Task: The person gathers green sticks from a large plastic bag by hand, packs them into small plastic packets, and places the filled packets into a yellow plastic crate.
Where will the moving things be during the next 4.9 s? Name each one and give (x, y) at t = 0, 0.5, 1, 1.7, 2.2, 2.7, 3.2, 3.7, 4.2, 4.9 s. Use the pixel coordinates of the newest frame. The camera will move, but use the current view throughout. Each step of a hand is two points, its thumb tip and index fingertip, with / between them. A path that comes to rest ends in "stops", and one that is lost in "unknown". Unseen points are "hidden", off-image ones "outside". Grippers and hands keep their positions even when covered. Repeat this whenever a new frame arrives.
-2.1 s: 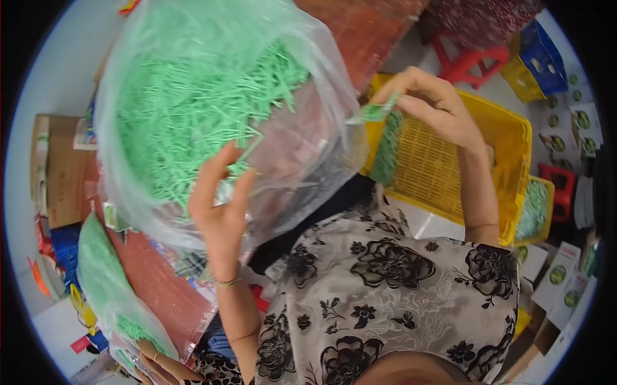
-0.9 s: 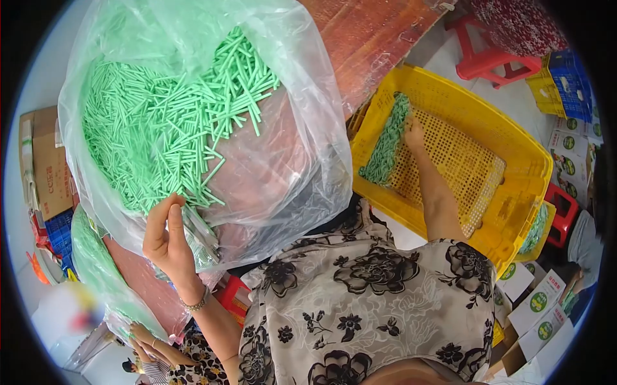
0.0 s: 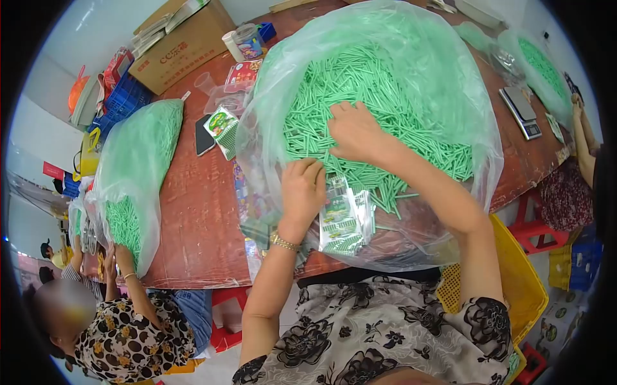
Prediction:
bunch of green sticks: (349, 114) (341, 118) (345, 121) (344, 103) (345, 133) (357, 139) (356, 139) (376, 129) (377, 124) (383, 126)
left hand: (322, 170)/(320, 165) (320, 171)/(318, 164) (320, 135)/(302, 118) (328, 154)/(324, 144) (351, 135)/(328, 111) (342, 152)/(320, 123) (364, 140)/(352, 131) (326, 120)/(331, 111) (338, 109)/(337, 102) (376, 143)/(360, 109)
right hand: (337, 145)/(338, 131) (336, 131)/(338, 128) (339, 129)/(339, 126) (337, 112)/(338, 108) (338, 146)/(341, 131) (337, 141)/(353, 139) (345, 145)/(352, 140) (381, 128)/(370, 115) (361, 122)/(361, 116) (370, 120)/(380, 119)

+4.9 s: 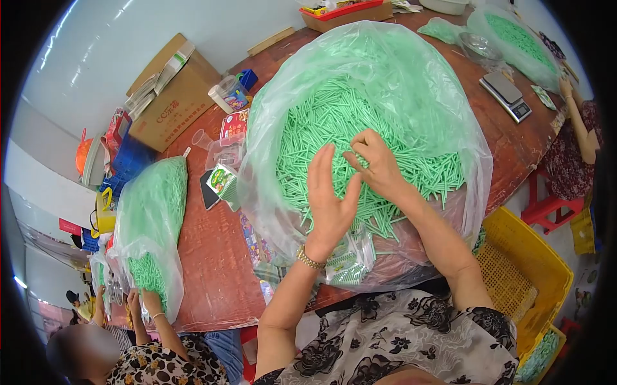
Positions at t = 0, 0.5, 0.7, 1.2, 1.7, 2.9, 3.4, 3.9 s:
small green-printed plastic packet: (347, 260) (347, 260) (347, 260) (340, 251) (342, 239) (349, 238) (347, 228) (351, 232)
bunch of green sticks: (362, 160) (364, 167) (356, 178) (357, 223) (365, 222) (364, 209) (364, 191) (356, 208)
left hand: (356, 179)/(335, 152) (336, 169)/(346, 160) (331, 169)/(351, 163) (332, 255)/(315, 236) (339, 266)/(327, 251) (341, 232)/(340, 233) (336, 232)/(334, 226) (342, 235)/(338, 227)
right hand: (348, 157)/(358, 154) (346, 161)/(347, 166) (334, 178)/(337, 175) (341, 227)/(358, 219) (355, 226)/(358, 218) (343, 214)/(353, 216) (361, 165)/(336, 186) (359, 178)/(329, 196)

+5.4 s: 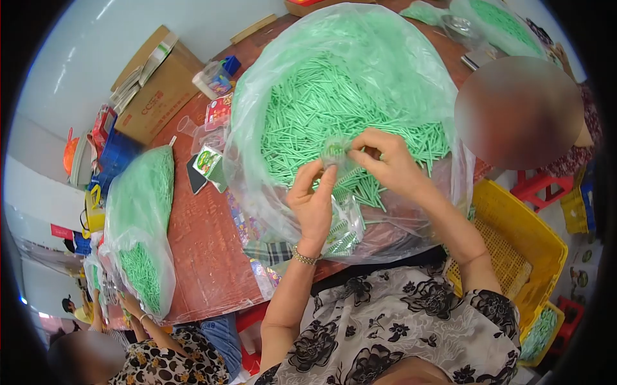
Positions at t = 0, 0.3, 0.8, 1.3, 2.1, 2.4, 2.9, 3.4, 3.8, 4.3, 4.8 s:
small green-printed plastic packet: (336, 157) (457, 156) (453, 258) (457, 241) hidden hidden hidden hidden hidden hidden hidden
bunch of green sticks: (336, 157) (456, 156) hidden hidden hidden hidden hidden hidden hidden hidden hidden
bunch of green sticks: hidden hidden hidden hidden hidden (294, 130) (300, 133) (322, 146) (340, 150) (329, 150) (324, 153)
left hand: (332, 172)/(325, 161) (336, 176)/(336, 165) (344, 171)/(343, 161) (343, 173)/(342, 163) (301, 171)/(298, 165) (301, 174)/(298, 168) (282, 157)/(258, 147) (336, 160)/(304, 130) (355, 173)/(325, 133) (339, 165)/(305, 130) (321, 151)/(315, 140)
right hand: (355, 153)/(357, 150) (469, 162)/(468, 155) (460, 259)/(458, 260) (462, 238)/(462, 237) (363, 133)/(361, 123) (289, 147)/(296, 136) (302, 137)/(303, 132) (322, 157)/(316, 144) (325, 160)/(325, 154) (333, 149)/(322, 139) (304, 156)/(315, 154)

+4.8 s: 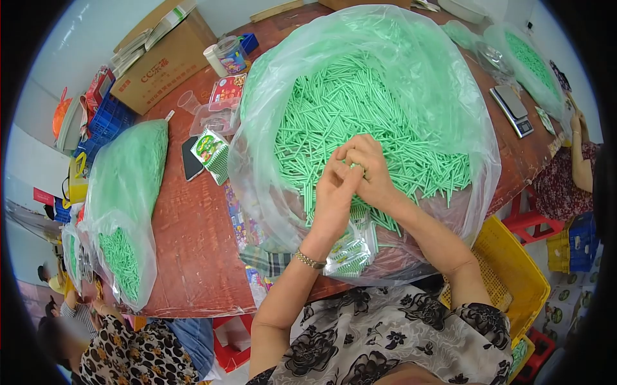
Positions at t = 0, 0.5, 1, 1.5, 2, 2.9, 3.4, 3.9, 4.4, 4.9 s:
small green-printed plastic packet: (349, 248) (349, 248) (344, 231) (346, 209) (356, 212) (496, 193) (449, 266) hidden hidden hidden
bunch of green sticks: (357, 167) (371, 194) (370, 222) (387, 210) (385, 180) (491, 191) hidden hidden hidden hidden
left hand: (357, 166)/(346, 149) (332, 218)/(309, 193) (344, 253)/(331, 235) (332, 202)/(340, 208) (341, 217)/(342, 207) (360, 196)/(361, 176) (354, 181)/(354, 170) (331, 187)/(334, 178) (320, 182)/(316, 170) (319, 184)/(315, 171)
right hand: (335, 167)/(347, 167) (350, 196)/(354, 202) (363, 226)/(372, 217) (366, 213)/(364, 209) (368, 167)/(345, 172) (503, 200)/(500, 196) (453, 267)/(452, 267) (467, 249)/(465, 250) (364, 142)/(367, 137) (312, 124)/(315, 122)

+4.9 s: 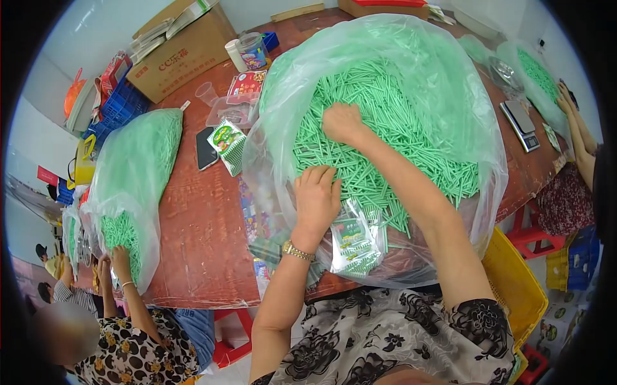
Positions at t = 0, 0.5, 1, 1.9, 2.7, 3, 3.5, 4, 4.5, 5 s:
small green-printed plastic packet: (352, 237) (352, 237) (352, 237) (352, 237) (352, 237) (352, 237) (352, 237) (352, 237) (352, 237) (344, 215)
bunch of green sticks: (335, 119) (366, 156) (385, 153) (393, 160) (397, 159) (394, 172) (388, 197) (390, 217) (399, 224) (364, 220)
left hand: (337, 181)/(333, 169) (384, 164)/(353, 132) (370, 154)/(361, 143) (388, 157)/(388, 148) (368, 141)/(363, 134) (377, 156)/(387, 162) (376, 205)/(362, 178) (394, 225)/(398, 211) (399, 219)/(404, 213) (328, 192)/(322, 179)
right hand: (331, 124)/(334, 122) (367, 159)/(367, 153) (371, 150)/(369, 152) (374, 172)/(380, 183) (374, 152)/(380, 160) (374, 167)/(379, 165) (366, 200)/(360, 198) (370, 225)/(361, 213) (375, 229)/(372, 219) (358, 227)/(373, 218)

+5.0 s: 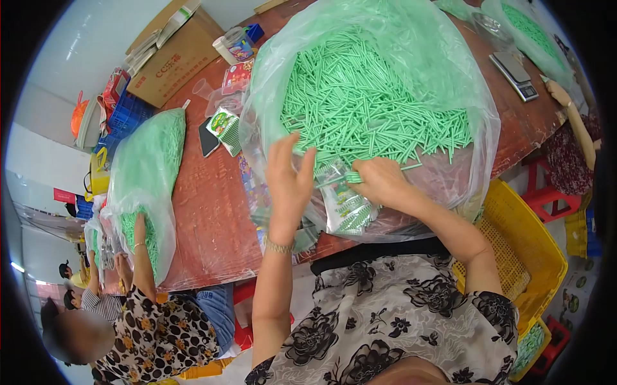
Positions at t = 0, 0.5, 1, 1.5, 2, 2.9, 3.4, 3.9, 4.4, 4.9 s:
small green-printed plastic packet: (335, 175) (352, 141) (355, 157) (361, 158) (359, 163) (355, 131) (349, 120) (340, 132) (360, 145) (357, 144)
bunch of green sticks: (354, 177) (383, 147) (385, 112) (374, 125) (368, 140) (366, 109) (349, 121) (342, 137) (359, 149) (358, 148)
left hand: (307, 149)/(300, 138) (337, 141)/(330, 134) (344, 158)/(345, 147) (350, 161)/(350, 149) (345, 160)/(347, 150) (340, 124)/(340, 114) (345, 124)/(330, 102) (336, 131)/(341, 128) (359, 149)/(360, 140) (358, 146)/(360, 135)
right hand: (348, 185)/(363, 174) (363, 150)/(364, 145) (375, 93)/(351, 109) (371, 99)/(343, 113) (369, 116)/(343, 128) (351, 118)/(352, 101) (362, 103)/(361, 96) (398, 156)/(389, 153) (372, 106)/(364, 79) (360, 125)/(353, 109)

